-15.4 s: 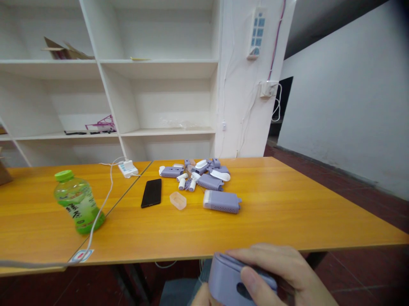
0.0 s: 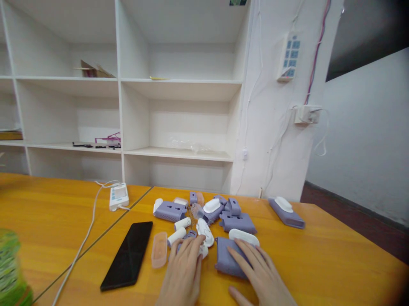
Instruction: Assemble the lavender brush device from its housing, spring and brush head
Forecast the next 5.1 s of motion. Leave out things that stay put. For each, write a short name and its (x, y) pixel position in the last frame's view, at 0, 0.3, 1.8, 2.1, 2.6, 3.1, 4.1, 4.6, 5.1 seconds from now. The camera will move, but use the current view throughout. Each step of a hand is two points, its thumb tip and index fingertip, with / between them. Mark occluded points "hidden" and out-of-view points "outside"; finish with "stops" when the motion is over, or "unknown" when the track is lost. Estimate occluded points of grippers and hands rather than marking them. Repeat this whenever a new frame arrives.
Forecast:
lavender brush housing: (234, 258) (252, 266) (244, 293) (243, 300) (240, 296) (239, 295) (238, 297) (239, 292) (237, 291)
white cylindrical roller: (203, 250) (209, 261) (213, 285) (217, 290) (217, 288) (218, 287) (218, 295) (219, 287) (217, 288)
left hand: (194, 256)/(206, 240) (205, 265)/(214, 246) (220, 270)/(208, 261) (221, 270)/(209, 270) (220, 268)/(211, 272) (221, 268)/(214, 273) (222, 286)/(217, 270) (224, 282)/(220, 275) (218, 276)/(219, 277)
right hand: (237, 285)/(229, 252) (251, 269)/(253, 263) (238, 291)/(235, 268) outside/(224, 268) outside/(224, 266) outside/(226, 266) outside/(224, 270) outside/(226, 268) outside/(225, 271)

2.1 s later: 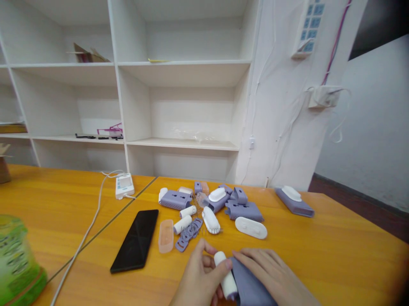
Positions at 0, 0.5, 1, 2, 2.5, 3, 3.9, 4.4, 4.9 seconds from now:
lavender brush housing: (252, 286) (250, 282) (249, 281) (248, 283) (249, 279) (246, 277) (302, 228) (284, 237) (277, 242)
white cylindrical roller: (226, 275) (226, 274) (227, 272) (227, 281) (228, 273) (225, 274) (281, 214) (265, 224) (258, 229)
clear plastic cap: (166, 235) (166, 235) (166, 235) (166, 235) (166, 235) (166, 235) (166, 235) (169, 224) (171, 213)
left hand: (229, 256)/(216, 256) (228, 255)/(218, 258) (230, 255)/(222, 259) (231, 272)/(225, 257) (234, 269)/(229, 261) (227, 263)/(227, 263) (219, 244)/(225, 275) (176, 232)/(168, 225) (171, 222)/(168, 200)
right hand: outside/(232, 255) outside/(233, 253) outside/(234, 253) outside/(233, 257) (241, 295)/(236, 255) (241, 295)/(234, 258) (291, 233)/(294, 210) (274, 242)/(275, 216) (269, 250)/(266, 222)

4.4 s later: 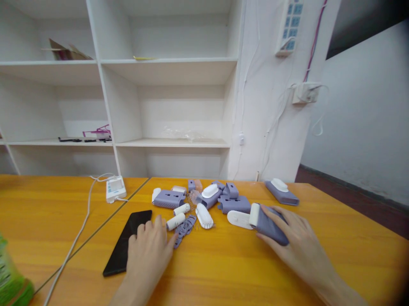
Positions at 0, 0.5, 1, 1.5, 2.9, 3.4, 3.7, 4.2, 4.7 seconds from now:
lavender brush housing: (271, 225) (265, 231) (258, 241) (256, 247) (247, 253) (246, 256) (249, 255) (246, 267) (245, 268)
white cylindrical roller: (254, 215) (248, 221) (238, 234) (235, 239) (227, 246) (226, 248) (229, 246) (225, 263) (224, 265)
clear plastic cap: (162, 223) (163, 212) (210, 268) (211, 237) hidden hidden (209, 231) (223, 265) (222, 267)
left hand: (170, 230)/(161, 224) (164, 221)/(160, 199) (202, 289)/(216, 254) (208, 236)/(207, 227) unknown
right hand: (263, 231)/(263, 207) (258, 239)/(255, 213) (249, 254)/(244, 222) (249, 260)/(242, 226) (239, 269)/(232, 233) (240, 271)/(232, 233) (244, 269)/(239, 230) (238, 286)/(229, 245) (236, 289)/(230, 247)

